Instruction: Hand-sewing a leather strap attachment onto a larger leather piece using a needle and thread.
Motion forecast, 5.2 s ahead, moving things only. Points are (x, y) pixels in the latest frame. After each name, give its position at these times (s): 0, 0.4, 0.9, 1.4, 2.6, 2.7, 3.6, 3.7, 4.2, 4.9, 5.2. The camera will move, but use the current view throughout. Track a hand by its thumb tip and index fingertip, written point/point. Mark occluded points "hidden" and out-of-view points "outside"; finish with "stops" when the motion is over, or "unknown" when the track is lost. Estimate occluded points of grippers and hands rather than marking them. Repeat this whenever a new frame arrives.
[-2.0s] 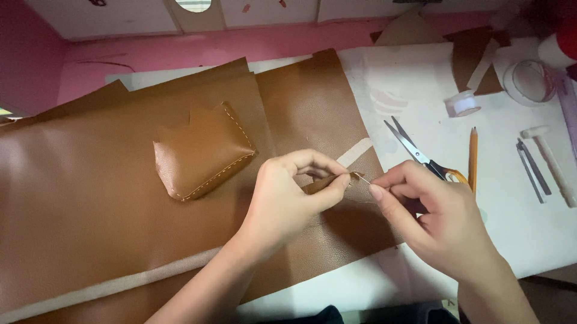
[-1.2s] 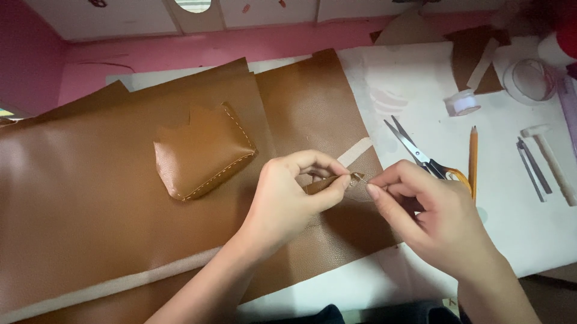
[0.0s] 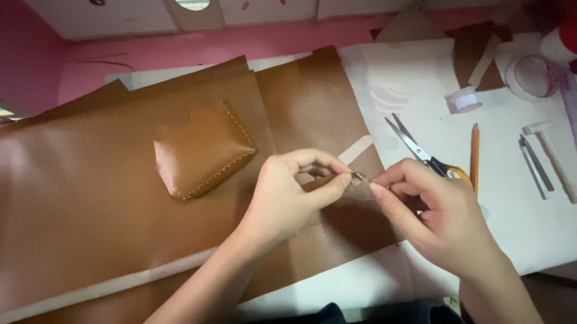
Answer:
narrow brown leather strap with beige underside: (316, 184) (315, 183) (315, 183) (315, 184) (321, 185) (321, 185) (327, 179) (329, 179) (359, 163) stops
left hand: (348, 180)/(348, 180) (347, 178)/(344, 176) (346, 179)/(346, 179) (347, 179)/(347, 179) (342, 177)/(343, 182) (343, 176)/(342, 183) (345, 162)/(342, 170) (343, 160)/(342, 171) (343, 162)/(344, 170) (335, 158)/(340, 174) (339, 162)/(341, 177)
right hand: (377, 193)/(379, 195) (376, 195)/(376, 196) (378, 193)/(377, 195) (377, 192)/(377, 196) (368, 184)/(368, 187) (368, 184)/(366, 183) (367, 180)/(369, 180) (366, 180)/(369, 179) (365, 181)/(368, 178) (374, 181)/(367, 171) (382, 188)/(380, 174)

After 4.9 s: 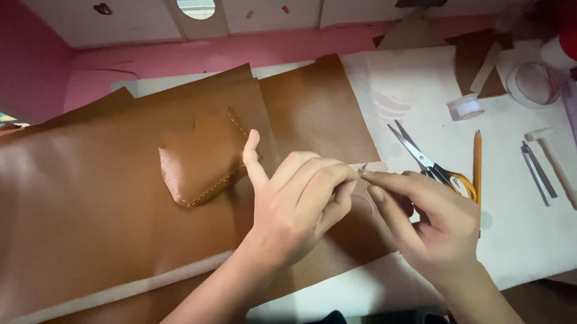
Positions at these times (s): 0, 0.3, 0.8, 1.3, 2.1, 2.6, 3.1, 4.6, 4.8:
narrow brown leather strap with beige underside: (362, 167) (364, 169) (362, 169) (357, 168) (358, 168) (352, 170) (359, 169) (342, 176) (341, 176)
sewing needle with thread: (362, 175) (368, 179) (366, 178) (360, 175) (353, 171) (354, 174) (354, 174) (338, 156) (336, 154)
left hand: (338, 165)/(343, 181) (342, 169)/(345, 184) (336, 166)/(344, 185) (335, 165)/(335, 187) (340, 169)/(341, 178) (334, 158)/(335, 173) (342, 166)/(340, 177) (319, 145)/(322, 146) (317, 143)/(320, 145)
right hand: (377, 187)/(369, 177) (385, 194)/(382, 180) (391, 182)/(380, 181) (385, 186)/(375, 180) (372, 179)/(365, 175) (363, 193)/(370, 169) (365, 187)/(365, 179) (348, 200)/(352, 200) (356, 221)/(361, 210)

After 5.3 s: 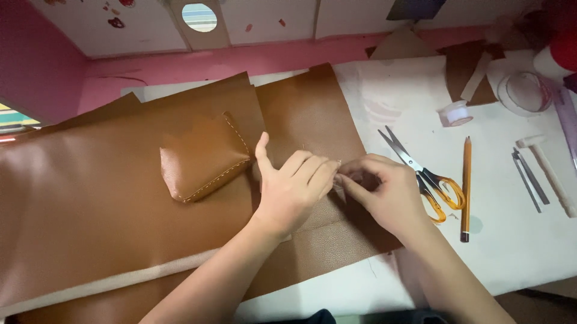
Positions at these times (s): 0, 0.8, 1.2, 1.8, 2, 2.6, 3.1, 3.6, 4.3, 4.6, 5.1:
narrow brown leather strap with beige underside: (337, 166) (266, 185) (267, 184) (264, 185) (262, 184) (331, 152) (330, 146) (305, 145) (312, 152) (300, 135) (290, 149)
sewing needle with thread: (337, 171) hidden hidden hidden hidden hidden hidden (329, 143) (338, 142) (350, 154) (314, 114)
left hand: (331, 166)/(330, 163) (330, 161)/(331, 158) (330, 162)/(331, 157) (330, 160)/(329, 157) (329, 158)/(325, 153) (318, 158)/(317, 156) (315, 154)/(312, 155) (322, 142)/(319, 138) (333, 147)/(335, 141) (347, 164)/(350, 156) (313, 128)/(312, 120)
right hand: (337, 178)/(338, 173) (328, 167)/(331, 163) (329, 166)/(330, 166) (327, 164)/(333, 165) (326, 164)/(333, 162) (332, 164)/(334, 157) (327, 164)/(329, 158) (340, 150)/(337, 145) (349, 140)/(350, 141) (348, 146)/(344, 149) (361, 211)/(365, 215)

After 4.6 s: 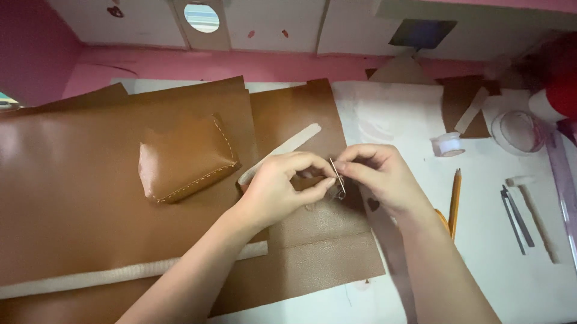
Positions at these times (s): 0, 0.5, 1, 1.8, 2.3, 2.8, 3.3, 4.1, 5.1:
narrow brown leather strap with beige underside: (287, 148) (274, 161) (299, 139) (258, 171) (258, 171) (256, 164) (255, 163) (256, 142) (257, 142)
sewing needle with thread: (336, 174) (302, 128) (338, 153) (374, 129) (414, 116) (363, 160) (348, 156) (337, 163) (333, 160)
left hand: (331, 184)/(335, 176) (301, 143)/(301, 134) (325, 166)/(327, 166) (348, 209)/(351, 203) (346, 207)/(348, 199) (336, 190)/(339, 181) (338, 192)/(339, 183) (323, 166)/(325, 160) (324, 164)/(324, 159)
right hand: (336, 166)/(331, 168) (340, 235)/(344, 240) (355, 149)/(350, 140) (377, 126)/(371, 131) (413, 117)/(410, 126) (349, 163)/(344, 178) (345, 151)/(334, 163) (343, 182)/(352, 167) (366, 143)/(362, 118)

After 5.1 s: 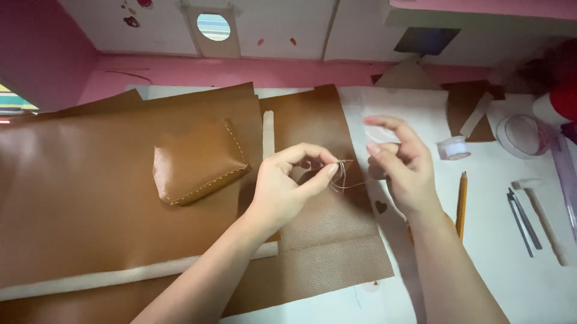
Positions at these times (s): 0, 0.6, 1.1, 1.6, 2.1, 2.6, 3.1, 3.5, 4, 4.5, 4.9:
narrow brown leather strap with beige underside: (269, 144) (269, 150) (270, 156) (272, 164) (272, 171) (269, 167) (267, 151) (267, 149) (267, 143) (313, 170) (266, 131)
sewing needle with thread: (343, 161) (353, 172) (375, 145) (399, 125) (409, 121) (408, 121) (351, 177) (344, 173) (335, 166) (338, 166) (380, 145)
left hand: (335, 165)/(334, 160) (342, 179)/(343, 172) (348, 188)/(349, 183) (357, 202)/(358, 194) (359, 217)/(362, 210) (351, 206)/(354, 199) (341, 185)/(344, 176) (336, 174)/(340, 178) (327, 167)/(331, 161) (331, 173)/(332, 163) (321, 173)/(343, 182)
right hand: (374, 145)/(370, 121) (353, 171)/(349, 184) (378, 136)/(371, 148) (404, 119)/(394, 132) (415, 118)/(404, 128) (411, 114)/(410, 123) (356, 179)/(353, 176) (350, 182)/(349, 182) (338, 170)/(336, 170) (344, 170)/(343, 170) (392, 147)/(381, 142)

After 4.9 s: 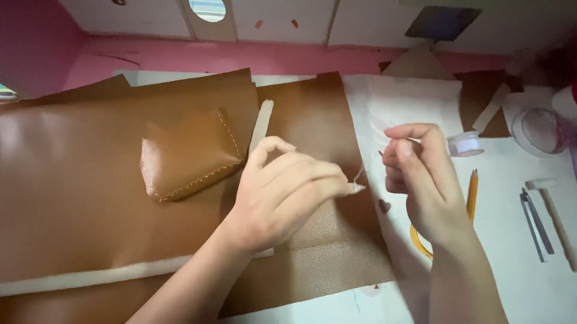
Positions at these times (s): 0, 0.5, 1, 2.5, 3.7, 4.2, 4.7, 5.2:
narrow brown leather strap with beige underside: (261, 126) (269, 123) (271, 125) (272, 146) (267, 138) stops
sewing needle with thread: (389, 142) (378, 158) (386, 213) (370, 189) (352, 175) (345, 172) (339, 166) (337, 165)
left hand: (323, 176)/(347, 186) (326, 176)/(350, 185) (332, 185)/(353, 189) (352, 180)/(351, 186) (342, 180)/(344, 182) (338, 176)/(341, 181) (330, 170)/(334, 176) (330, 166)/(334, 165)
right hand: (403, 145)/(391, 138) (407, 164)/(376, 168) (411, 180)/(398, 190) (408, 152)/(381, 178) (358, 164)/(357, 169) (349, 166)/(348, 169) (344, 165)/(341, 166) (341, 160)/(337, 164)

